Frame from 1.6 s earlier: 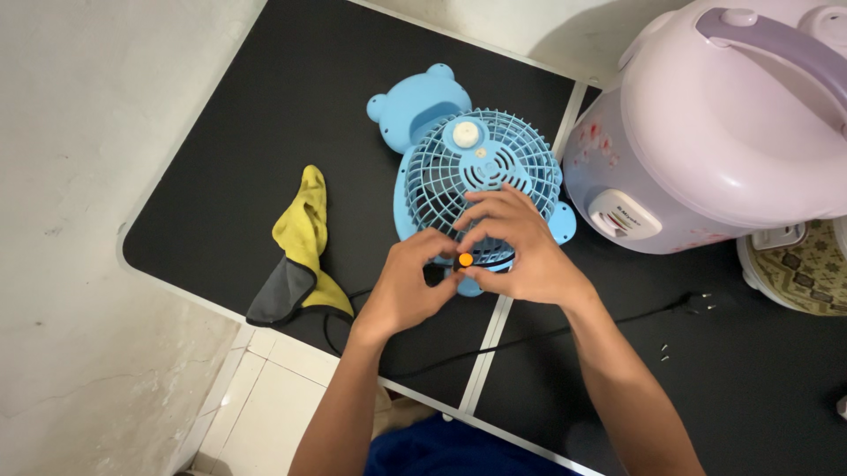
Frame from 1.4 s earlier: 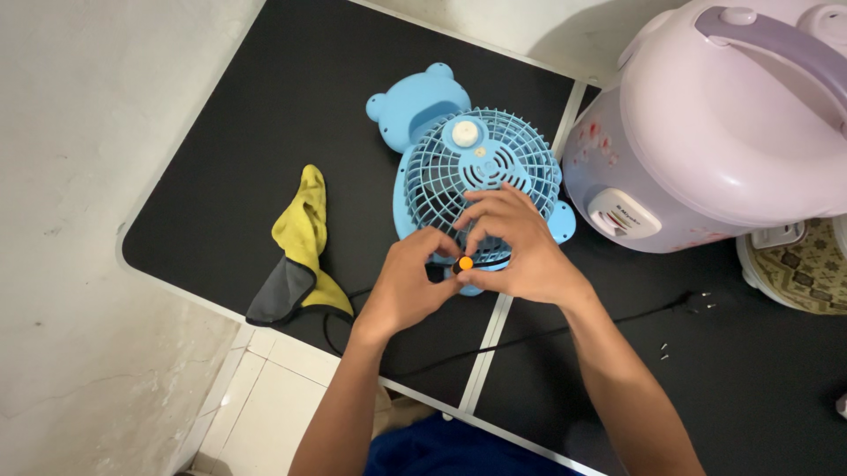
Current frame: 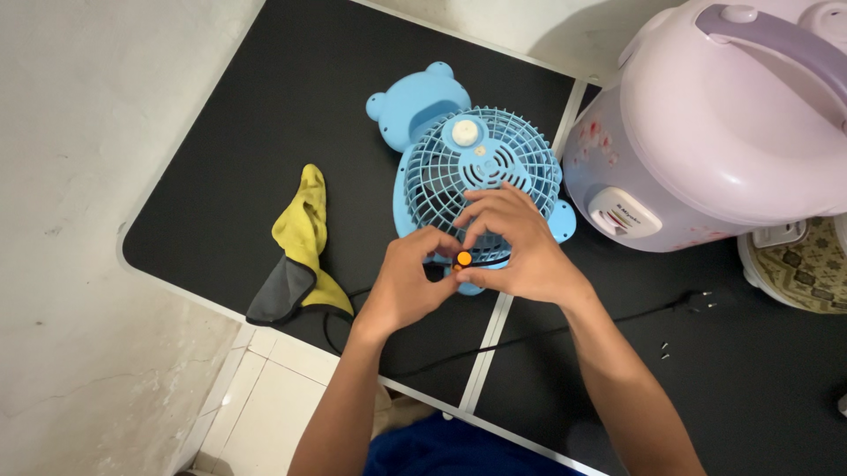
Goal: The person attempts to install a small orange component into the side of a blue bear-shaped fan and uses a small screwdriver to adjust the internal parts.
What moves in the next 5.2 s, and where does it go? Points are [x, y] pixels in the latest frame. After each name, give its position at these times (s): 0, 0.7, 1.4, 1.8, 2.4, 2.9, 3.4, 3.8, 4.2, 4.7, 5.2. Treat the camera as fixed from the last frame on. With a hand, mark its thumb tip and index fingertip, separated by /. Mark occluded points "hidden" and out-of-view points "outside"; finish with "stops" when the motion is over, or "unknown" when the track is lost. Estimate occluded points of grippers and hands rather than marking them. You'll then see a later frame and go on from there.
small orange and black screwdriver: [463, 259] [459, 258] [412, 231] [414, 226] [414, 226] [416, 228] [418, 228] [415, 227] [418, 227] stops
left hand: [465, 275]/[460, 254] [464, 274]/[456, 251] [422, 243]/[408, 222] [423, 239]/[410, 218] [422, 240]/[410, 221] [425, 239]/[411, 223] [430, 237]/[415, 225] [425, 236]/[410, 221] [426, 237]/[416, 221] [426, 241]/[424, 220] [432, 240]/[417, 224]
right hand: [462, 279]/[472, 252] [461, 279]/[475, 252] [458, 263]/[460, 229] [458, 262]/[458, 229] [461, 262]/[458, 231] [458, 249]/[460, 219] [424, 240]/[423, 219] [411, 240]/[423, 222] [418, 241]/[424, 222] [421, 241]/[418, 221] [419, 244]/[423, 227]

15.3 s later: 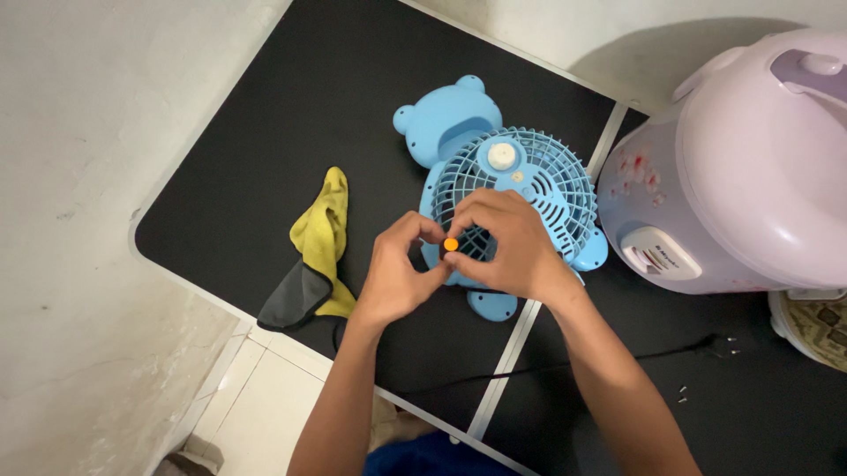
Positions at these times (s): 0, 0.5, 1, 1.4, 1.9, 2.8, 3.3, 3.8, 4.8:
blue bear-shaped fan: [503, 194] [503, 194] [503, 194] [503, 194] [507, 197] [500, 198] [483, 201] [475, 201] [473, 206]
small orange and black screwdriver: [450, 246] [451, 244] [452, 242] [423, 212] [426, 182] [440, 152] [414, 180] [415, 213] [448, 244]
left hand: [453, 262]/[442, 238] [454, 259]/[446, 238] [452, 258]/[444, 236] [431, 228]/[423, 207] [432, 194]/[426, 177] [433, 160]/[435, 147] [405, 190]/[409, 176] [408, 225]/[405, 213] [451, 261]/[450, 235]
right hand: [451, 261]/[459, 240] [451, 259]/[460, 236] [452, 259]/[448, 233] [456, 243]/[450, 212] [454, 225]/[451, 181] [448, 232]/[459, 173] [461, 247]/[444, 192] [479, 259]/[453, 216] [456, 257]/[452, 235]

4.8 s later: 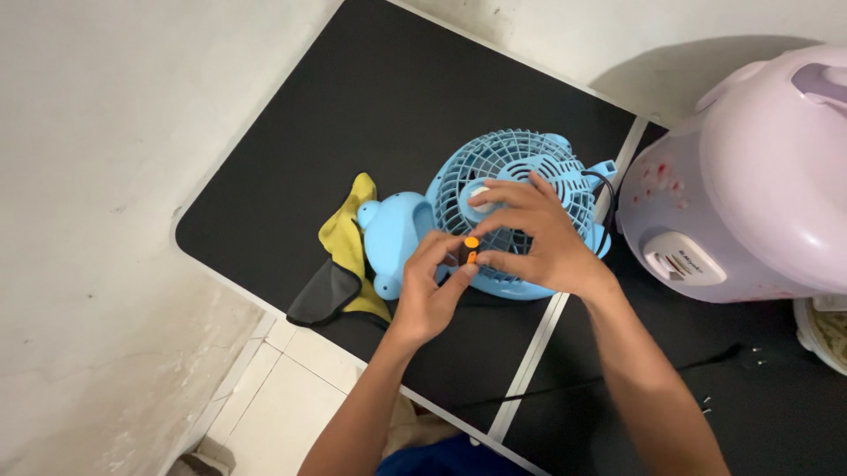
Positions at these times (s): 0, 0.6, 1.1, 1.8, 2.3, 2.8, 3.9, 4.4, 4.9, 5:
small orange and black screwdriver: [471, 250] [471, 253] [471, 261] stops
left hand: [474, 266]/[474, 241] [477, 269]/[477, 244] [476, 276]/[475, 251] [484, 276]/[470, 260] [481, 280]/[479, 245] [486, 270]/[469, 252] [489, 273]/[466, 261] [481, 281]/[477, 262] [479, 279]/[485, 253] [481, 280]/[477, 256]
right hand: [479, 263]/[476, 241] [481, 268]/[480, 249] [480, 278]/[482, 258] [477, 276]/[480, 262] [477, 276]/[480, 262] [477, 274]/[489, 261] [479, 282]/[485, 264] stops

